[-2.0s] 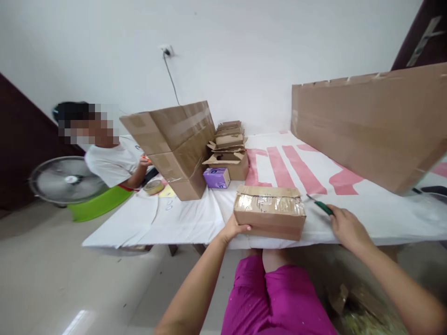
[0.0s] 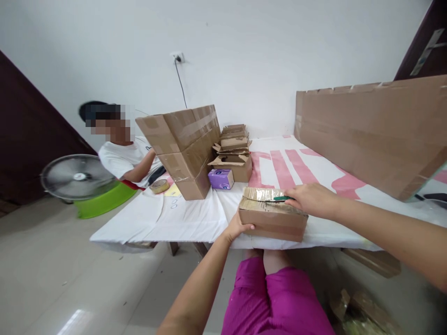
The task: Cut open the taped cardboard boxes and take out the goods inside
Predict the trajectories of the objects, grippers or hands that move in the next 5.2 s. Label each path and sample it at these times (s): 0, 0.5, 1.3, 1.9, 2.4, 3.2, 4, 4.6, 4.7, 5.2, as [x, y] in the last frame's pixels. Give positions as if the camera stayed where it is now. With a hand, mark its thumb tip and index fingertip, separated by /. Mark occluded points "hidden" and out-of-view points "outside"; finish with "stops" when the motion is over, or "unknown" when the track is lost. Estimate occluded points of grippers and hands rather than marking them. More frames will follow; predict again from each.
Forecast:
green utility knife: [281, 199] [281, 199] [282, 198] [302, 193] [323, 219] [329, 225] stops

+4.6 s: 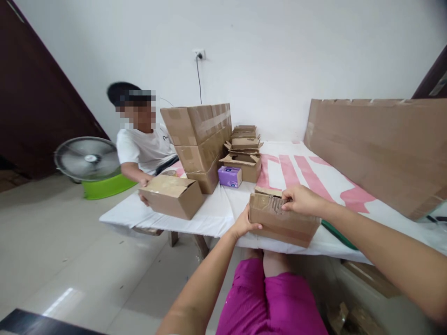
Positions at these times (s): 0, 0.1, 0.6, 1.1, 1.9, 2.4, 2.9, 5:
small taped cardboard box: [284, 220] [284, 220] [284, 220] [283, 219] [282, 220] [280, 220] [294, 214] [285, 211]
right hand: [283, 209]/[285, 208] [283, 209]/[285, 208] [278, 206]/[279, 205] [275, 197]/[271, 195] [270, 195]/[266, 196] [266, 199]/[260, 195] [242, 205]/[251, 203] [304, 196]/[308, 197]

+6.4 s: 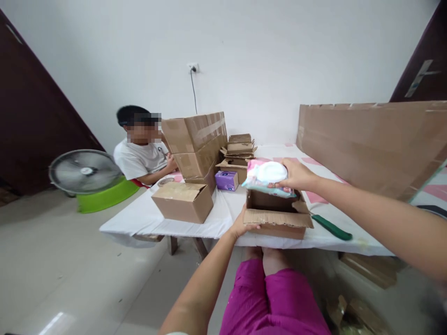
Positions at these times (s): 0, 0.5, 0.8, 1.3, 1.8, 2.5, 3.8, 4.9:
small taped cardboard box: [277, 213] [274, 205] [258, 190] [261, 188] [261, 188] [261, 188] [259, 185] [237, 178]
pink and blue wet wipes pack: [268, 177] [321, 192] [305, 216] [298, 218] [312, 170] [282, 217] hidden [245, 210]
left hand: [262, 228]/[253, 200] [259, 219]/[248, 193] [243, 202]/[237, 192] [285, 217]/[280, 206] [299, 172]/[286, 159] [271, 222]/[263, 210] [248, 210]/[240, 198] [232, 198]/[226, 194]
right hand: [274, 192]/[277, 175] [329, 201]/[339, 188] [314, 224]/[316, 212] [303, 232]/[314, 213] [321, 185]/[333, 167] [290, 225]/[297, 209] unknown

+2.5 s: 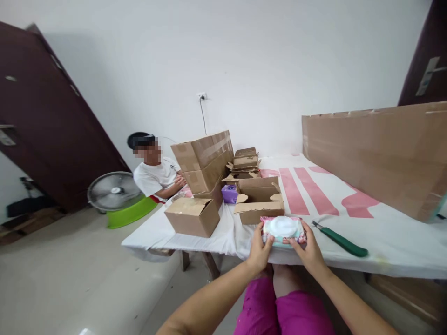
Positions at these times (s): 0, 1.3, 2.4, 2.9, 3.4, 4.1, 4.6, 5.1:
small taped cardboard box: [259, 202] [258, 199] [238, 193] [238, 188] [232, 182] stops
pink and blue wet wipes pack: [283, 230] hidden [248, 225] [248, 224] [250, 223] [236, 206] [236, 201] [236, 201]
small taped cardboard box: [193, 216] [193, 216] [193, 216] [193, 216] [193, 216] [193, 216] [193, 216] [207, 218]
left hand: [272, 236]/[265, 223] [251, 224]/[243, 211] [237, 212]/[231, 208] [242, 202]/[239, 198] [252, 235]/[260, 216] [241, 204]/[246, 196] [237, 212]/[239, 199] [192, 210]/[184, 210]

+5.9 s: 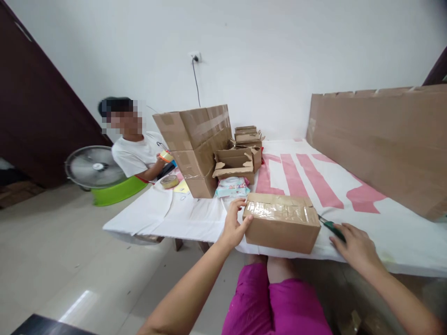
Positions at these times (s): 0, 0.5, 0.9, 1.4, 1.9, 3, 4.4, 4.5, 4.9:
green utility knife: [335, 231] [346, 207] [278, 194] [262, 199] [270, 202] [343, 213] [355, 240] stops
left hand: [250, 215]/[246, 206] [252, 231]/[247, 195] [252, 235]/[247, 198] stops
right hand: [332, 235]/[333, 226] [345, 213]/[342, 199] [281, 196]/[273, 192] [274, 199]/[256, 201] [284, 203]/[264, 202] [357, 215]/[334, 207] [283, 224]/[290, 230] [283, 217]/[294, 228] [295, 222]/[289, 194]

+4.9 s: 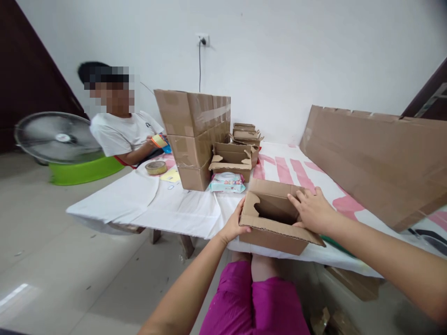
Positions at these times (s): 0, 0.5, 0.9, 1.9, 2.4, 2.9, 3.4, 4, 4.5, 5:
small taped cardboard box: [277, 219] [274, 225] [279, 229] [277, 223] [278, 222] [275, 221] [252, 191] stops
white printed pouch: hidden [281, 231] [281, 231] [281, 223] [280, 219] [308, 183] [343, 200] [336, 183] [346, 207] [321, 244]
left hand: [251, 232]/[247, 195] [251, 235]/[248, 198] [261, 224]/[266, 222] [247, 229]/[248, 221] [249, 226]/[262, 216] [246, 219]/[251, 214] [243, 202]/[253, 190] [307, 178]/[305, 171] [308, 196]/[309, 191] [283, 232]/[285, 228]
right hand: [292, 223]/[288, 196] [298, 250]/[293, 206] [297, 256]/[295, 215] [294, 225]/[285, 225] [290, 220]/[285, 216] [330, 176]/[323, 176] [361, 189]/[354, 190] [347, 186]/[344, 180] [345, 210]/[348, 210] [329, 244]/[326, 238]

